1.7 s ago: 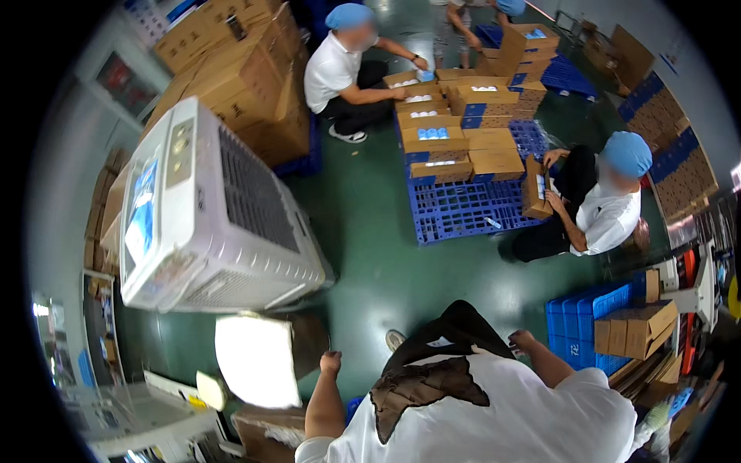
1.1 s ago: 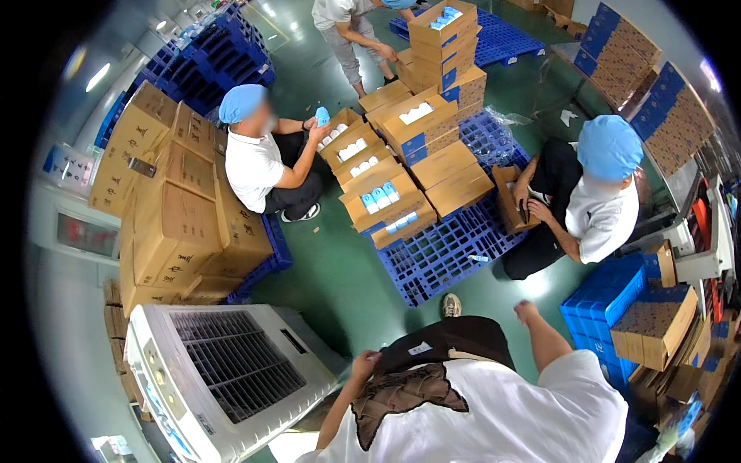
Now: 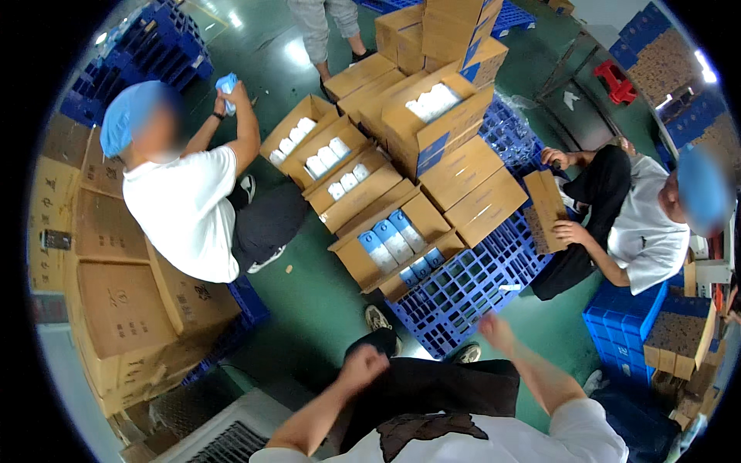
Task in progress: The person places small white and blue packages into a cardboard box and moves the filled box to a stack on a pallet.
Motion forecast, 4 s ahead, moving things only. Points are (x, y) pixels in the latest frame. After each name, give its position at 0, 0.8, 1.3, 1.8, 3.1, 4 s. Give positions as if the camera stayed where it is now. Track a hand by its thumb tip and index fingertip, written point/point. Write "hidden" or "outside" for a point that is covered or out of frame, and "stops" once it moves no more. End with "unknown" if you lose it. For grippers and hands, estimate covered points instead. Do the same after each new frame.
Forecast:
open cardboard box: (390, 241) (408, 259) (413, 258) (405, 272) (453, 310) (460, 294)
white and blue wipes pack: hidden hidden hidden (367, 284) (367, 284) (396, 297)
left hand: (386, 363)/(377, 361) (351, 275)/(368, 265) (392, 275)/(343, 265) (344, 293)/(341, 281) (407, 327)/(399, 317) (401, 328)/(381, 303)
right hand: (479, 326)/(481, 321) (453, 225)/(454, 220) (440, 217)/(442, 206) (455, 239)/(458, 233) (451, 312)/(447, 303) (425, 317)/(416, 295)

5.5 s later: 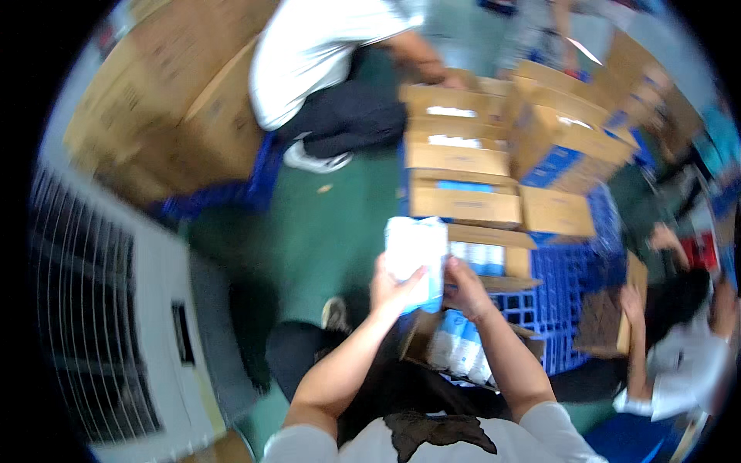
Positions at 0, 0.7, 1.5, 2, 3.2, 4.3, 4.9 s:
white and blue wipes pack: (416, 263) outside hidden hidden hidden hidden hidden
white and blue wipes pack: (443, 343) (443, 343) (443, 343) (446, 341) (401, 271) (432, 328) (430, 331)
left hand: (424, 269)/(397, 253) (457, 348)/(468, 348) (445, 314)/(456, 309) (419, 330)/(422, 317) (389, 252)/(388, 247) (417, 329)/(424, 314) (414, 330)/(419, 319)
right hand: (452, 260)/(438, 260) outside (559, 348)/(556, 341) (448, 319)/(455, 317) (404, 258)/(419, 250) (429, 333)/(448, 324) (446, 326)/(453, 320)

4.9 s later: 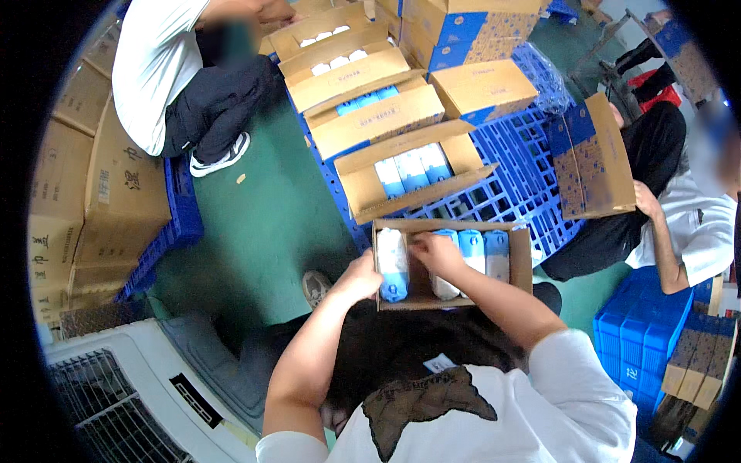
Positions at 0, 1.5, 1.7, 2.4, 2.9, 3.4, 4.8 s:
open cardboard box: (452, 264) (429, 285) (429, 285) (453, 262) (452, 268) stops
white and blue wipes pack: (445, 264) (312, 220) (321, 214) (448, 266) (421, 266) stops
white and blue wipes pack: (471, 256) (471, 256) (471, 256) (471, 256) (468, 267) (454, 250) (467, 265)
left hand: (380, 274)/(381, 259) (300, 204)/(295, 198) (311, 200)/(305, 194) (393, 269)/(383, 247) (379, 269)/(375, 244) (400, 224)/(391, 237) (395, 224)/(373, 210)
right hand: (413, 253)/(418, 242) (324, 207)/(334, 186) (336, 201)/(344, 182) (447, 270)/(455, 253) (456, 253)/(468, 242) (469, 279)/(466, 276) (471, 275)/(469, 234)

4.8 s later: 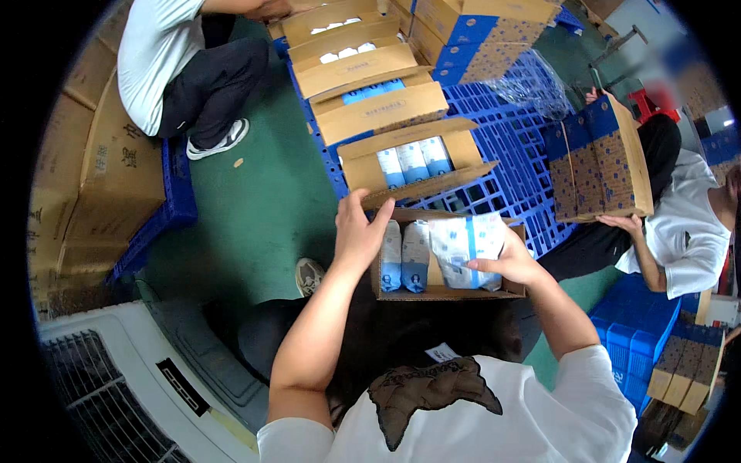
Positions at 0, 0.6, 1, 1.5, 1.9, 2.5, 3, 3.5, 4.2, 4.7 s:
white and blue wipes pack: (467, 251) (439, 259) stops
white and blue wipes pack: (491, 251) (491, 251) (498, 274) (504, 286) (490, 276) (486, 267) (373, 161) (316, 167) (480, 125) (598, 399)
left hand: (394, 209)/(372, 195) (381, 254)/(379, 233) (391, 250)/(383, 238) (396, 226)/(373, 220) (403, 253)/(391, 238) (397, 220)/(420, 234) (365, 174)/(341, 145) (294, 149)/(326, 136) (297, 138)/(307, 158) (440, 130)/(441, 136)
right hand: (469, 264)/(468, 224) (432, 242)/(422, 264) (472, 241)/(475, 242) (468, 239)/(465, 233) (463, 243)/(459, 234) (453, 309)/(450, 300) (379, 172)/(392, 138) (336, 166)/(364, 129) (485, 111)/(451, 111) (598, 399)/(602, 375)

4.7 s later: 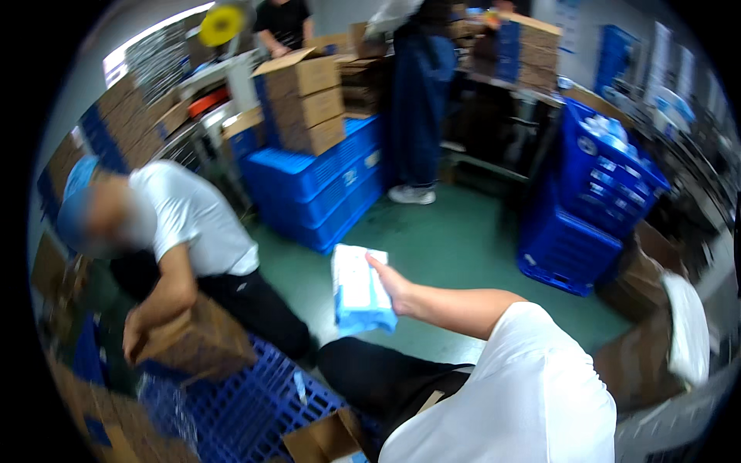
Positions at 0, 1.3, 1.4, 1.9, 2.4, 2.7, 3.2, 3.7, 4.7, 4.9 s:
open cardboard box: (328, 442) (328, 442) (328, 442) outside outside outside (285, 426) (261, 437) stops
small blue utility knife: (300, 387) (300, 387) (300, 387) (300, 387) (300, 387) (318, 398) (309, 380) (267, 407) outside outside
left hand: outside outside outside outside outside outside (345, 419)/(342, 415) outside outside outside
right hand: (369, 252)/(346, 264) outside outside (323, 435)/(308, 423) (275, 406)/(274, 407) (320, 390)/(315, 388) (317, 382)/(310, 374) (277, 403)/(270, 404) (391, 456)/(385, 462) outside

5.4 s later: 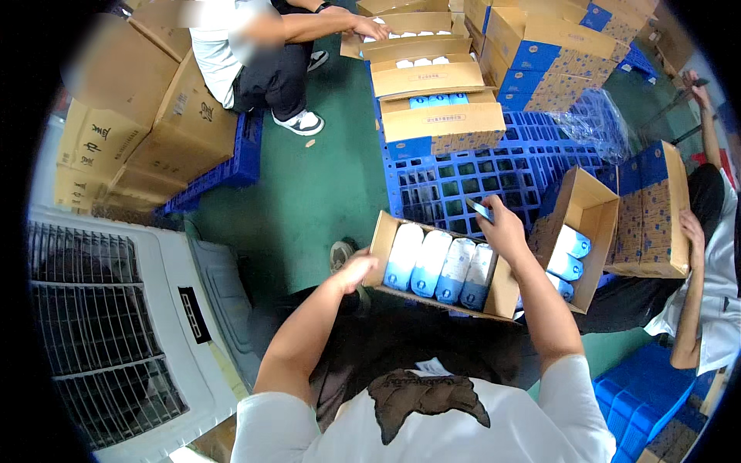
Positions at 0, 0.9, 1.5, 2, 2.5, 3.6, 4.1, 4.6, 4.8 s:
small blue utility knife: (482, 211) (554, 313) (352, 228) (138, 224) hidden hidden hidden hidden hidden
left hand: (378, 267)/(385, 252) (374, 231)/(380, 236) (348, 232)/(342, 220) (145, 220)/(121, 217) unknown
right hand: (478, 215)/(485, 206) (544, 316)/(549, 308) (371, 245)/(378, 234) (294, 228)/(293, 206) (306, 222)/(307, 221) (330, 242)/(327, 241) (326, 247)/(324, 246) (451, 225)/(447, 229) (420, 260)/(423, 251)

